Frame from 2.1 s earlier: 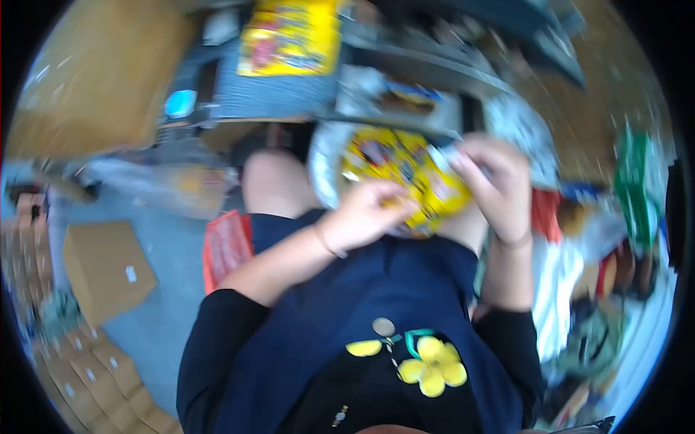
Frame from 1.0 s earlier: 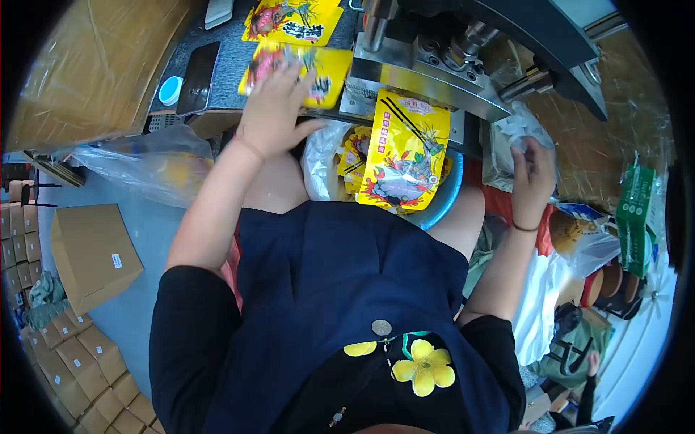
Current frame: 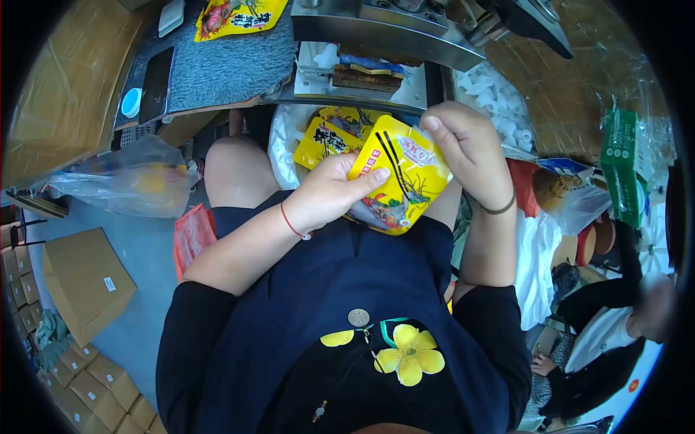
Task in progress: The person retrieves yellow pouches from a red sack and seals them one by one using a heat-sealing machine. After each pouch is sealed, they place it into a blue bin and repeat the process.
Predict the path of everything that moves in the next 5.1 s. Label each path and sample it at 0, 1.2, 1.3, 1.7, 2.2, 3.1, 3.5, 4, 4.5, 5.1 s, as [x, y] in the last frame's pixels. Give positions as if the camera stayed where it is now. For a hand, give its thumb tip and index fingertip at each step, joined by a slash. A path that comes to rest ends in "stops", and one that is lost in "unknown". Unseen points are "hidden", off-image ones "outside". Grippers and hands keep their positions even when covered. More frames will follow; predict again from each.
yellow pouch: [397, 176] [353, 126] [353, 126] [353, 126] hidden hidden hidden hidden hidden hidden
yellow pouch: hidden [236, 74] [230, 79] [268, 94] [380, 176] [360, 123] hidden hidden hidden hidden
yellow pouch: hidden hidden hidden [223, 58] [223, 58] [251, 97] [367, 148] [363, 126] [361, 126] hidden
yellow pouch: hidden hidden hidden hidden hidden [225, 56] [225, 56] [225, 56] [257, 82] [377, 151]
white plastic spout: [427, 128] [384, 80] [382, 78] hidden hidden hidden hidden hidden hidden hidden
white plastic spout: hidden hidden hidden [438, 116] [406, 127] hidden hidden hidden hidden hidden
white plastic spout: hidden hidden hidden hidden hidden [413, 126] [379, 100] hidden hidden hidden
white plastic spout: hidden hidden hidden hidden hidden hidden hidden hidden [493, 95] [424, 146]
left hand: [388, 177]/[393, 176] [258, 44]/[239, 17] [255, 47]/[228, 20] [269, 118]/[261, 103] [380, 171]/[386, 168] [258, 109]/[255, 89] [361, 161]/[361, 160] [363, 120]/[373, 108] [252, 107]/[255, 95] [352, 155]/[347, 154]
right hand: [423, 125]/[424, 123] [481, 99]/[488, 96] [486, 100]/[491, 97] [448, 114]/[444, 107] [410, 126]/[406, 115] [412, 123]/[414, 119] [380, 104]/[385, 97] [468, 112]/[468, 96] [488, 99]/[492, 87] [424, 131]/[422, 106]

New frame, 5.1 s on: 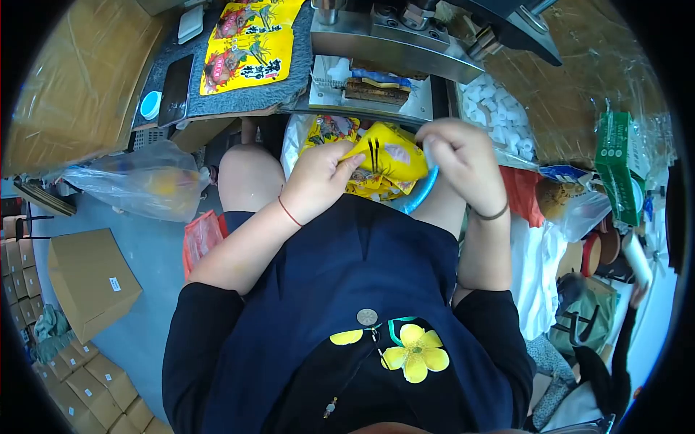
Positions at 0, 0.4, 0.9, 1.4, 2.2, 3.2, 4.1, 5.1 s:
yellow pouch: [386, 155] [391, 157] [401, 189] [374, 130] hidden hidden hidden hidden
yellow pouch: [247, 63] [247, 63] [247, 63] [247, 63] [370, 128] [372, 131] hidden hidden
yellow pouch: hidden hidden hidden hidden [244, 63] [255, 80] [372, 135] hidden
yellow pouch: hidden hidden hidden hidden hidden [243, 55] [243, 55] [378, 158]
left hand: [363, 159]/[358, 159] [371, 164]/[368, 164] [393, 184]/[401, 181] [366, 112]/[371, 107] [351, 147]/[347, 140] [271, 95]/[270, 77] [373, 144]/[384, 133] [370, 160]/[368, 161]
right hand: [428, 137]/[427, 114] [428, 136]/[427, 126] [428, 137]/[425, 131] [475, 118]/[477, 105] [402, 111]/[405, 102] [479, 120]/[485, 107] [473, 112]/[470, 96] [396, 116]/[396, 105]

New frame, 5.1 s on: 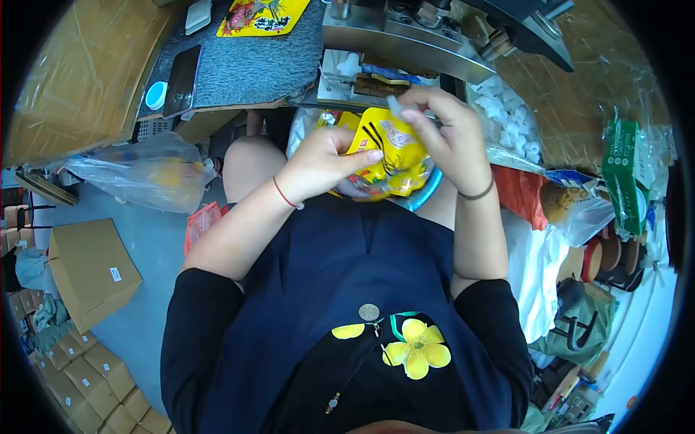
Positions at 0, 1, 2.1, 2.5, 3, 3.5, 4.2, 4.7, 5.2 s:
yellow pouch: [386, 155] [382, 132] hidden hidden hidden hidden hidden hidden hidden
yellow pouch: [263, 16] [250, 4] [354, 130] [404, 187] [372, 121] [378, 118] hidden hidden hidden
yellow pouch: hidden hidden [256, 51] [256, 51] [256, 51] [306, 102] [383, 132] [380, 131] hidden
yellow pouch: hidden hidden hidden hidden hidden [256, 51] [256, 51] [270, 76] [379, 158]
white plastic spout: hidden hidden [421, 128] [438, 133] hidden hidden hidden hidden hidden
white plastic spout: hidden hidden hidden hidden [453, 135] [419, 134] [396, 73] hidden hidden
white plastic spout: hidden hidden hidden hidden hidden hidden hidden [499, 115] [406, 110]
left hand: [378, 157]/[376, 157] outside [337, 136]/[334, 132] [398, 181]/[407, 178] [352, 98]/[347, 82] [298, 121]/[297, 109] [382, 139]/[391, 127] [282, 99]/[281, 75] [370, 151]/[375, 157]
right hand: [406, 114]/[407, 103] [480, 110]/[482, 99] [431, 130]/[427, 116] [446, 129]/[437, 123] [452, 139]/[449, 124] [426, 129]/[425, 124] [482, 121]/[479, 108] [496, 121]/[497, 108] [417, 119]/[411, 108]

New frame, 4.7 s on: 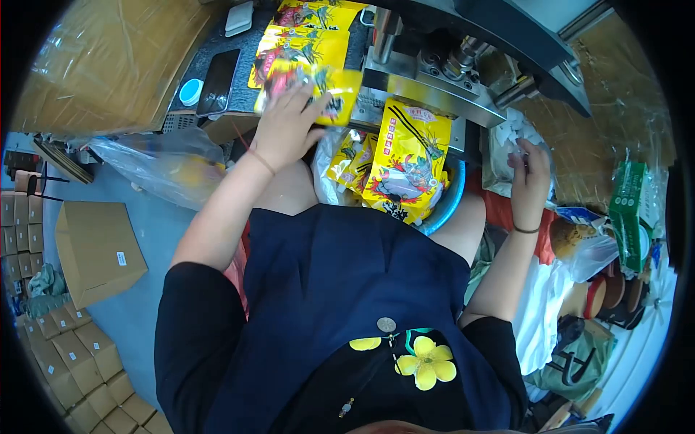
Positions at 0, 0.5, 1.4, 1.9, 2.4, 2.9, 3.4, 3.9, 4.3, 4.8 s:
yellow pouch: [309, 92] [406, 184] [408, 153] [407, 155] hidden hidden hidden hidden hidden hidden
yellow pouch: [298, 55] [298, 55] [298, 55] [312, 105] [412, 192] [407, 157] [407, 156] hidden hidden hidden
yellow pouch: hidden hidden hidden [298, 59] [298, 59] [298, 59] [328, 110] [419, 195] [432, 211] [434, 208]
white plastic spout: [518, 152] [436, 143] hidden hidden hidden hidden hidden hidden hidden hidden
white plastic spout: hidden hidden hidden [519, 149] [445, 148] hidden hidden hidden hidden hidden
left hand: [318, 115]/[319, 92] [398, 177]/[401, 183] [407, 155]/[415, 145] [318, 124]/[319, 97] [407, 193]/[411, 193] [399, 141]/[403, 132] [316, 128]/[317, 112] [413, 198]/[413, 195] [428, 208]/[431, 212] [429, 212]/[431, 212]
right hand: [515, 157]/[517, 145] [445, 152]/[440, 141] [501, 147]/[501, 135] [513, 150]/[513, 140] [445, 149]/[443, 144] [501, 149]/[505, 135] [521, 153]/[527, 139] [452, 151]/[458, 143] [461, 152]/[462, 153] [467, 152]/[469, 159]

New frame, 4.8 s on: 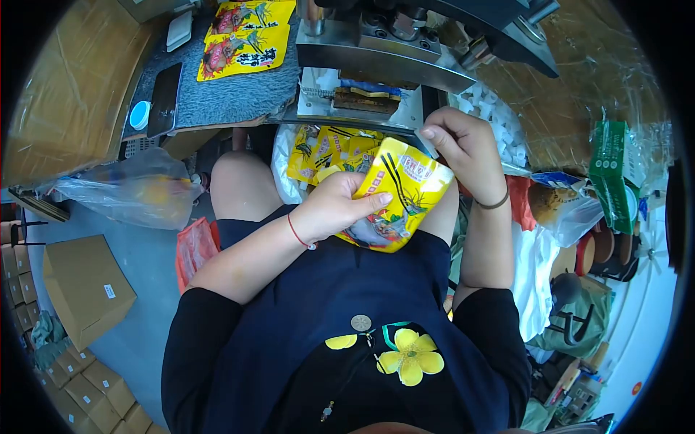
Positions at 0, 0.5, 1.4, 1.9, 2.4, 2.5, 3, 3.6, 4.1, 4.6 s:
yellow pouch: [395, 195] [374, 172] [372, 145] hidden hidden hidden hidden hidden hidden hidden
yellow pouch: [242, 54] [242, 54] [316, 144] [382, 192] [363, 139] [363, 139] [363, 139] hidden hidden hidden
yellow pouch: hidden hidden [243, 21] [243, 21] [243, 21] [240, 16] [246, 72] [265, 116] [368, 194] [362, 143]
white plastic spout: hidden hidden hidden [407, 137] [395, 118] [392, 114] [380, 97] hidden hidden hidden
white plastic spout: hidden hidden hidden hidden hidden hidden hidden [454, 128] [399, 150] hidden
left hand: [390, 200]/[395, 199] [374, 184]/[383, 174] [295, 143]/[299, 138] [371, 193]/[382, 184] [283, 57]/[277, 47] [264, 18]/outside [261, 54]/[250, 32] [254, 133]/[254, 119] [362, 196]/[366, 192] [360, 149]/[372, 137]
right hand: [422, 131]/[426, 139] [466, 123]/[467, 108] [443, 131]/[441, 126] [435, 128]/[428, 119] [462, 117]/[462, 109] [461, 114]/[463, 108] [462, 113]/[464, 106] [457, 131]/[456, 124] [397, 153]/[393, 142] [472, 122]/[477, 110]

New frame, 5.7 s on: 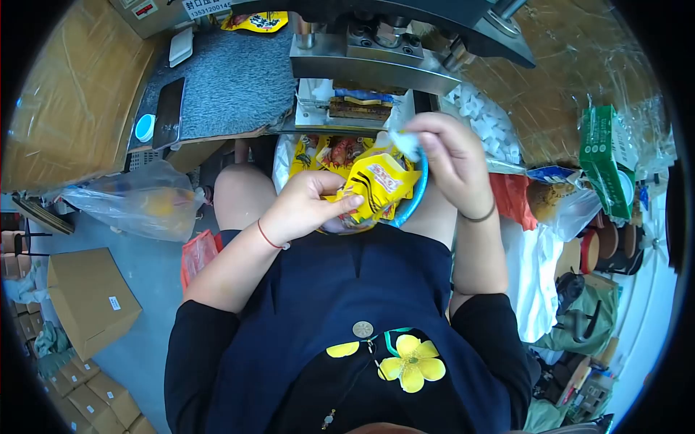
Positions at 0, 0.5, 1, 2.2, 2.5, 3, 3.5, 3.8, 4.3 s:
yellow pouch: [371, 191] [392, 207] [369, 175] [350, 156] hidden hidden hidden hidden hidden
yellow pouch: hidden hidden hidden [242, 84] [228, 99] [348, 172] [360, 171] [356, 147] [356, 148]
yellow pouch: hidden hidden hidden hidden hidden [238, 99] [238, 99] [238, 99] [287, 121]
yellow pouch: hidden hidden hidden [238, 45] [222, 61] [236, 59] stops
white plastic spout: [405, 142] [418, 146] [375, 113] hidden hidden hidden hidden hidden hidden
white plastic spout: hidden hidden hidden hidden [474, 115] [390, 129] [371, 113] hidden hidden
left hand: [360, 200]/[358, 200] [379, 209]/[384, 209] [364, 187]/[374, 172] [255, 71]/[243, 54] [259, 101]/[237, 68] [333, 179]/[334, 173] [359, 180]/[369, 167] [352, 140]/[354, 127] [269, 144]/[267, 133]
right hand: [422, 136]/[414, 131] [425, 142]/[419, 139] [466, 125]/[455, 120] [465, 119]/[467, 110] [474, 121]/[478, 110] [401, 140]/[397, 129] [458, 120]/[454, 104] [457, 120]/[456, 106] [451, 121]/[455, 110]

